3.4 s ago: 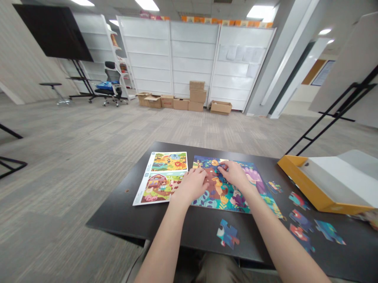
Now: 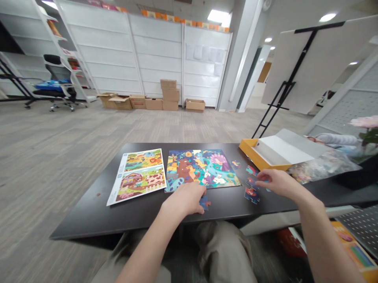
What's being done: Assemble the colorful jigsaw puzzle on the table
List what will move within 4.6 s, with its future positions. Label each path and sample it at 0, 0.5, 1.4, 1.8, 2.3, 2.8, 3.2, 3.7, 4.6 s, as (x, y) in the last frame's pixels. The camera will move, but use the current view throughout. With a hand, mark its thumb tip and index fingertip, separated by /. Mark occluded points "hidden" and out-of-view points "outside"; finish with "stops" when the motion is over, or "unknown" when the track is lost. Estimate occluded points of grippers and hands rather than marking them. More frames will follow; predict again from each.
red fox puzzle piece: (252, 194) (251, 190) (208, 180) (188, 156) (175, 164) (169, 170) stops
left hand: (202, 213)/(203, 198) (209, 209)/(207, 195) (207, 187)/(212, 175) (166, 168)/(170, 163) (157, 169)/(158, 169) (167, 173)/(171, 169) (168, 174)/(171, 173) (170, 180)/(173, 174) (168, 173)/(173, 173)
right hand: (255, 182)/(257, 182) (253, 196)/(253, 189) (213, 182)/(215, 180) (191, 156)/(193, 156) (181, 164)/(179, 165) (176, 169)/(172, 170) (186, 164)/(185, 165) (194, 160)/(193, 161) (196, 163)/(194, 165)

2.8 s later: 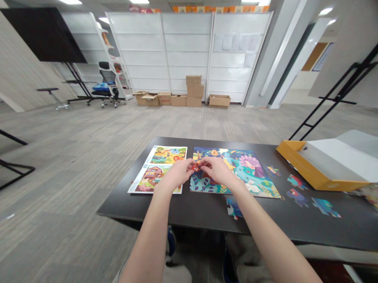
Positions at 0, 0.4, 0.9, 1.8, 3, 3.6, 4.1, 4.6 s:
right hand: (202, 168)/(198, 168) (213, 163)/(212, 165) (224, 160)/(222, 161) (225, 164)/(223, 166) (234, 163)/(234, 165) stops

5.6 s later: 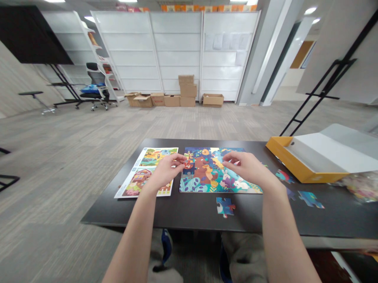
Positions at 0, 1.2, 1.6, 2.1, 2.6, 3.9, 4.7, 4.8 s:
red fox puzzle piece: (188, 166) (217, 162) (216, 161) (216, 161) (214, 163) (205, 164) stops
purple corner puzzle piece: (290, 193) (290, 193) (290, 193) (290, 193) (290, 193) (208, 153) (205, 153) (205, 154)
left hand: (185, 166)/(187, 162) (210, 173)/(211, 172) (211, 174)/(212, 170) (215, 174)/(214, 169) (215, 171)/(215, 156) (206, 167)/(206, 163) (208, 161)/(206, 164) (207, 161)/(205, 164)
right hand: (224, 163)/(223, 165) (221, 161)/(220, 159) (220, 162)/(220, 161) (220, 162)/(220, 161) (218, 162)/(217, 161) (212, 153)/(212, 150) (208, 155)/(208, 151) (207, 155)/(207, 152)

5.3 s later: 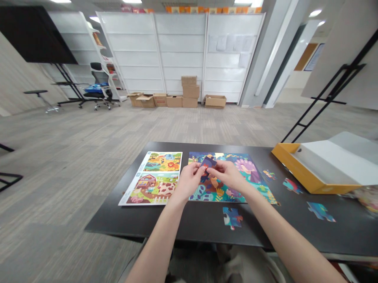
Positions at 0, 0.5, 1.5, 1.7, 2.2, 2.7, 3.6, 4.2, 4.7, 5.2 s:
red fox puzzle piece: (204, 173) (204, 174) (189, 171) (187, 170) (191, 168) (192, 169) (192, 169) hidden hidden hidden
purple corner puzzle piece: (209, 163) (209, 165) (190, 162) (189, 161) (193, 159) (194, 159) stops
left hand: (208, 167)/(207, 170) (206, 170)/(205, 173) (189, 165)/(186, 172) (189, 164)/(185, 171) (192, 162)/(188, 170) (193, 162)/(188, 171) (195, 166)/(193, 162) (195, 165)/(197, 160) stops

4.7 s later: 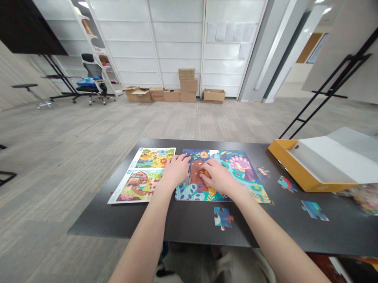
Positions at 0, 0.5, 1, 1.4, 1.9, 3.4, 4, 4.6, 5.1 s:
dark puzzle piece with yellow patch: (263, 171) (263, 171) (263, 171) (263, 173) (266, 171) (218, 161) (218, 161) (216, 162) (215, 162)
left hand: (189, 164)/(192, 158) (188, 164)/(191, 158) (185, 161)/(188, 157) (187, 165)/(190, 162) (188, 171)/(191, 168) (192, 180)/(194, 180) stops
right hand: (201, 175)/(200, 172) (204, 171)/(202, 169) (300, 196)/(298, 196) (269, 177)/(257, 170) (269, 175)/(267, 169) (217, 161)/(216, 158) (216, 162)/(213, 160) (216, 162)/(212, 162) (280, 182)/(280, 181)

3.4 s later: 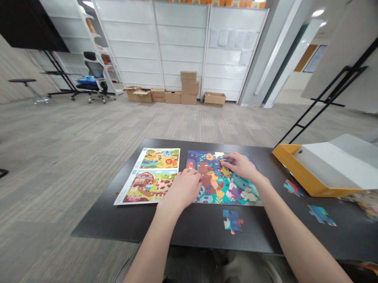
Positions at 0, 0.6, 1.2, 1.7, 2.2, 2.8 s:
teal puzzle piece: (321, 215) (321, 215) (321, 215) hidden hidden (249, 184)
left hand: (200, 182)/(201, 182) (200, 181)/(201, 182) (200, 181)/(200, 182) (200, 181)/(201, 183) (202, 178)/(204, 179) (213, 181)/(217, 179)
right hand: (223, 163)/(222, 161) (222, 164)/(219, 162) (222, 164)/(218, 164) (287, 186)/(286, 185) unknown

